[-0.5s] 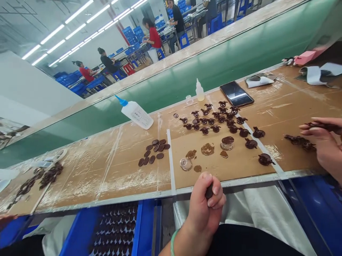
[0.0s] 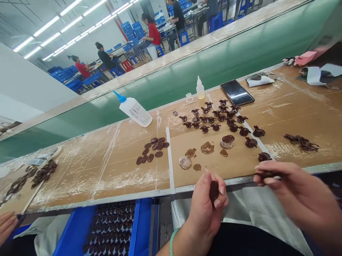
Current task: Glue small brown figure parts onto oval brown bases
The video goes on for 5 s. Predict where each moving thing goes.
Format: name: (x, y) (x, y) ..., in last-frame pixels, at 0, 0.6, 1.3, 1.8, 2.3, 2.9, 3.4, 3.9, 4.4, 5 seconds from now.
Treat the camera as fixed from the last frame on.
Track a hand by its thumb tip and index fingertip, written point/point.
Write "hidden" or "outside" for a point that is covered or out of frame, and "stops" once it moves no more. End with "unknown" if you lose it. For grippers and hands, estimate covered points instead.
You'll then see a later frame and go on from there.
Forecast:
flat oval brown base: (214, 191) (219, 186) (224, 188) (227, 189) (215, 184) (208, 182) stops
small brown horse figure part: (269, 174) (239, 189) (244, 183) (241, 180) (238, 169) (231, 150) stops
left hand: (211, 169)/(220, 190) (212, 180)/(218, 195) unknown
right hand: (266, 178)/(257, 169) (230, 191)/(225, 192) (226, 178)/(232, 189) (228, 179)/(226, 184) (239, 169)/(236, 171) (234, 153)/(231, 152) (232, 153)/(230, 152) (232, 153)/(229, 153) (231, 153)/(228, 153) (231, 152)/(230, 151)

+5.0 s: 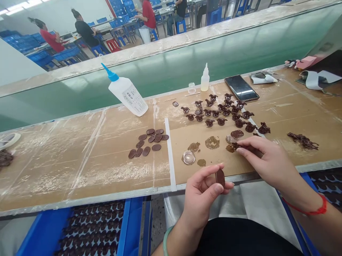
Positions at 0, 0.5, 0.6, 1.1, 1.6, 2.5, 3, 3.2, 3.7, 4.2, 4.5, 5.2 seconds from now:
flat oval brown base: (220, 178) (219, 180) (220, 180) (219, 181) (219, 181) (233, 183) (241, 186) (241, 184) (240, 185) (238, 184) (241, 185) (239, 186)
small brown horse figure part: (237, 146) (235, 147) (235, 147) (235, 148) (234, 148) (249, 168) (251, 178) (251, 180) (249, 183) (247, 184) (250, 184) (248, 186)
left hand: (225, 185)/(220, 168) (225, 187)/(219, 169) (225, 187)/(220, 170) (225, 187)/(219, 169) (226, 188)/(219, 169) (245, 199)/(227, 173) (254, 204)/(236, 176) (255, 204)/(236, 178) (257, 203)/(235, 176) (254, 202)/(234, 176) (255, 202)/(236, 178) (254, 206)/(234, 181)
right hand: (239, 147)/(236, 146) (238, 149)/(235, 147) (238, 149)/(235, 148) (237, 150)/(235, 148) (236, 150)/(234, 148) (250, 167)/(239, 168) (252, 184)/(240, 179) (253, 186)/(240, 182) (251, 188)/(240, 184) (250, 188)/(237, 184) (252, 189)/(241, 185) (250, 191)/(241, 189)

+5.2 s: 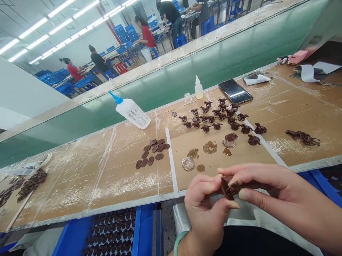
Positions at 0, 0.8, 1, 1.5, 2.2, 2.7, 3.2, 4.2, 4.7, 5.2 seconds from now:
left hand: (241, 207)/(222, 185) (236, 199)/(223, 183) (238, 200)/(224, 183) (237, 203)/(222, 185) (238, 204)/(223, 185) (237, 202)/(222, 187) (239, 201)/(222, 187) stops
right hand: (234, 193)/(228, 191) (236, 189)/(230, 188) (236, 190)/(230, 190) (234, 189)/(228, 190) (234, 189)/(228, 188) (234, 189)/(228, 190) (234, 187)/(227, 186) (234, 186)/(229, 186) (237, 188)/(230, 189) (235, 184)/(229, 185)

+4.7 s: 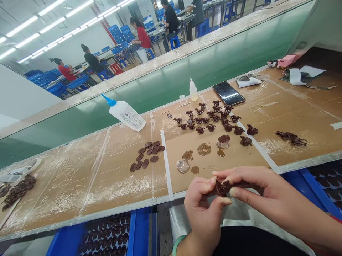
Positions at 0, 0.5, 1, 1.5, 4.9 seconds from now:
flat oval brown base: (220, 188) (220, 189) (220, 188) (220, 187) (267, 153)
small brown horse figure part: (226, 187) (226, 187) (226, 186) (226, 186) (269, 150)
left hand: (230, 201)/(217, 188) (231, 201)/(218, 188) (231, 202)/(218, 188) (232, 200)/(218, 187) (151, 159)/(152, 156)

